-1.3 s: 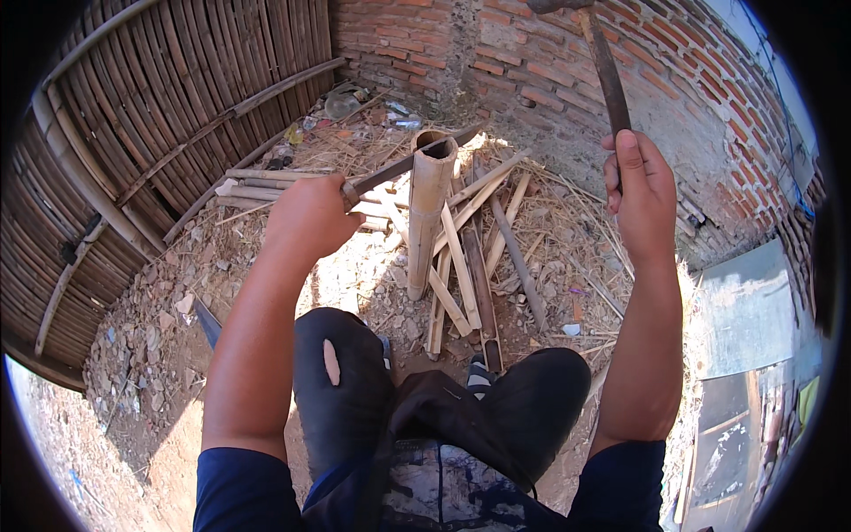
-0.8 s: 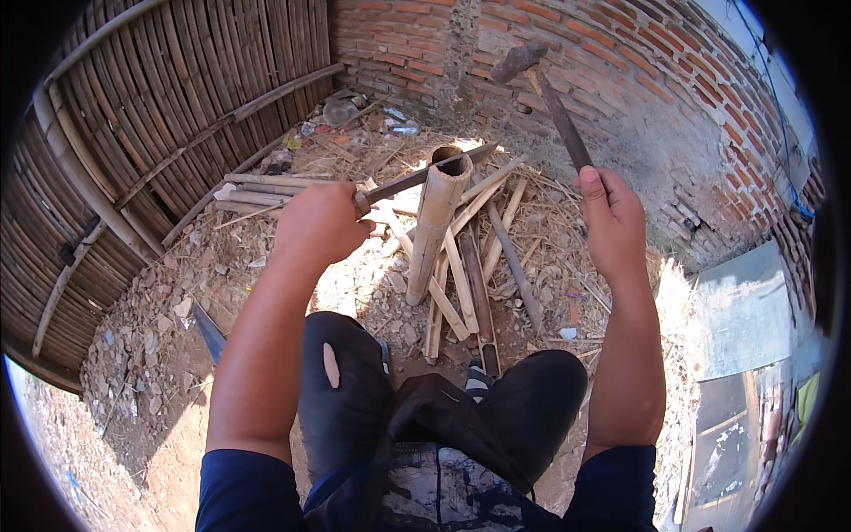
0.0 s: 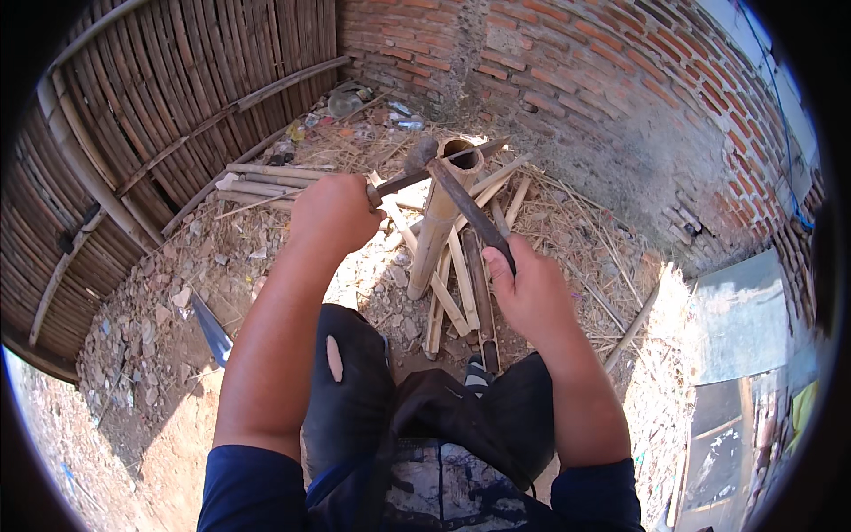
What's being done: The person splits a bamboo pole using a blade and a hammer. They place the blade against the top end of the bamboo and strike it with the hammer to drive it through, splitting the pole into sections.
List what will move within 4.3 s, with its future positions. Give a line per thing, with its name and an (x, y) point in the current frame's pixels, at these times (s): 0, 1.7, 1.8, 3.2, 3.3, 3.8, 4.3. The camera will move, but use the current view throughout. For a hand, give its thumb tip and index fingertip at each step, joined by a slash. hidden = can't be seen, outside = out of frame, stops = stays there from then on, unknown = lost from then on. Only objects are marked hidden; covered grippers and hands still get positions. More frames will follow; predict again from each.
hammer with wooden handle: (464, 201) (559, 158) (564, 160) (551, 150) (523, 187) (467, 206) (458, 209)
left hand: (375, 214)/(359, 201) (385, 221)/(365, 212) stops
right hand: (500, 243)/(509, 247) (548, 254)/(540, 253) (534, 258)/(531, 256) (526, 249)/(525, 248) (509, 262)/(517, 257) (487, 265)/(499, 260) (480, 266)/(492, 264)

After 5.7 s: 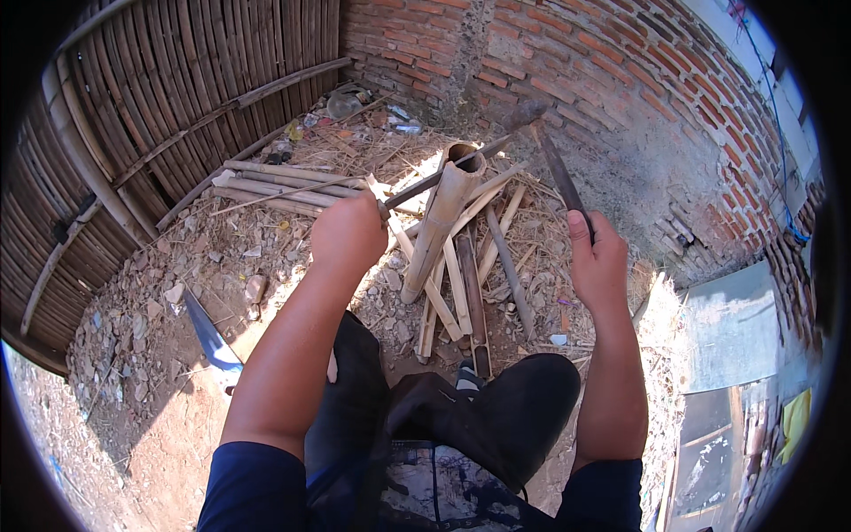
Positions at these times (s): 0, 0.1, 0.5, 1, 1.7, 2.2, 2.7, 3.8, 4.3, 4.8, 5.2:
hammer with wooden handle: (555, 162) (581, 137) (567, 156) (584, 146) (550, 178) (549, 167) (553, 171) (580, 157) (581, 150) (596, 139) (582, 140)
machete blade with wooden handle: (428, 182) (424, 181) (441, 184) (443, 184) (441, 179) (447, 180) (449, 183) (420, 182) (434, 183) stops
thick hollow bamboo pole: (437, 223) (435, 222) (449, 226) (451, 228) (454, 224) (455, 225) (458, 228) (444, 222) (452, 222) stops
left hand: (377, 220)/(369, 216) (374, 220)/(368, 217) (391, 220)/(379, 215) (397, 223)/(382, 216) (395, 219)/(388, 215) (399, 223)/(390, 217) (401, 227)/(391, 220) (384, 231)/(352, 215) (392, 234)/(366, 217) (390, 237)/(365, 218) (385, 236)/(360, 220)
right hand: (571, 212)/(576, 224) (589, 198)/(586, 209) (583, 197)/(589, 219) (599, 193)/(602, 215) (573, 206)/(583, 228) (576, 196)/(586, 217) (579, 203)/(587, 223) (616, 193)/(614, 206) (603, 191)/(608, 197) (605, 193)/(606, 197) (604, 183)/(610, 200)

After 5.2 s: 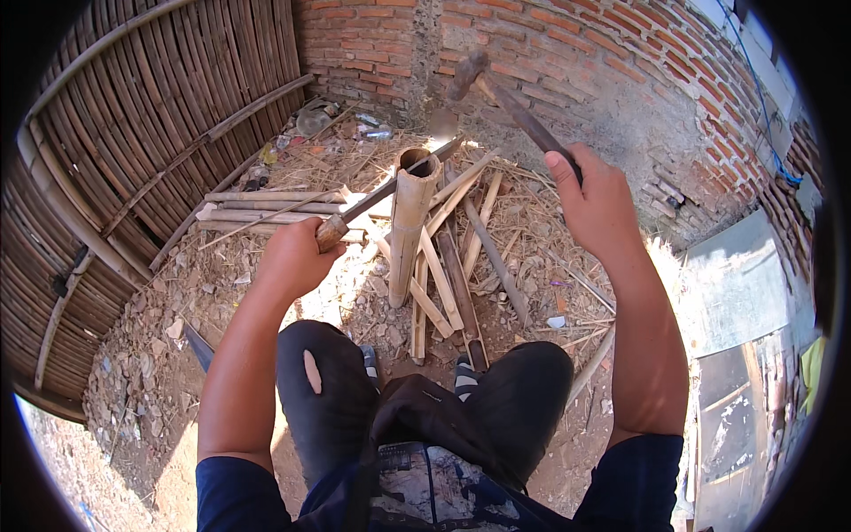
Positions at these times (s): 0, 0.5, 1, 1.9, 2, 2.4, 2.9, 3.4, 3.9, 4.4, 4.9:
hammer with wooden handle: (520, 114) (519, 104) (537, 80) (531, 90) (567, 69) (549, 77) (536, 70) (558, 72) (531, 94) (517, 104) (566, 65)
right hand: (549, 154)/(565, 172) (548, 149)/(561, 163) (551, 142)/(562, 159) (560, 145)/(577, 168) (563, 147)/(577, 170) (562, 144)/(574, 168) (553, 137)/(565, 161) (552, 145)/(564, 166) (548, 154)/(563, 178) (537, 156)/(548, 179) (557, 139)/(564, 164)

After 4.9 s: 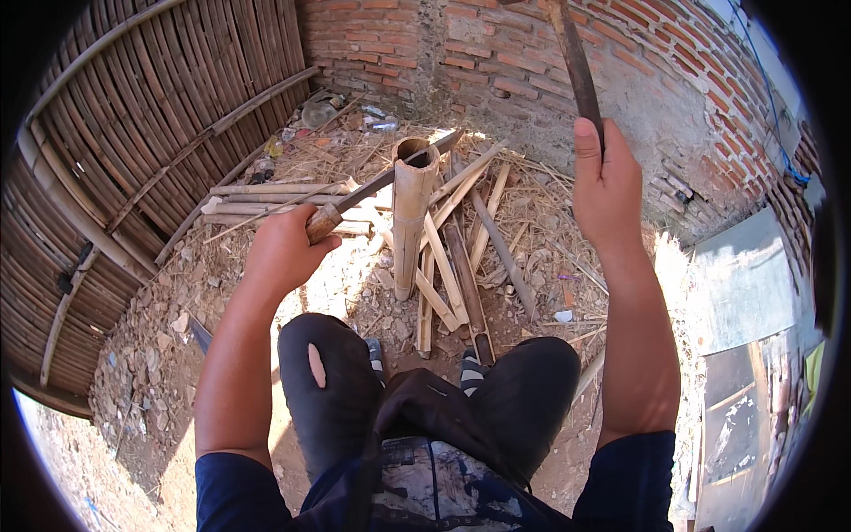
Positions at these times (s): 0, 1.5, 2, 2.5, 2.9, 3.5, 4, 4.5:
hammer with wooden handle: (574, 56) (503, 147) (578, 112) (529, 211) (570, 212) stops
machete blade with wooden handle: (376, 182) (377, 185) (375, 186) (308, 181) (302, 174) (297, 222) (309, 316) (347, 346)
thick hollow bamboo pole: (408, 218) (410, 219) (409, 220) (376, 220) (368, 217) (356, 249) (365, 297) (394, 328)
left hand: (337, 241)/(313, 219) (334, 244)/(314, 221) (326, 235)/(303, 214) (286, 213)/(267, 197) (286, 193)/(266, 177) (270, 220)/(259, 211) (281, 276)/(258, 273) (308, 307)/(281, 307)
right hand: (566, 130)/(573, 156) (531, 166)/(552, 184) (590, 172)/(580, 202) (531, 245)/(519, 268) (562, 253)/(553, 271) (564, 255)/(555, 272) (560, 255)/(551, 274) (574, 255)/(550, 272)

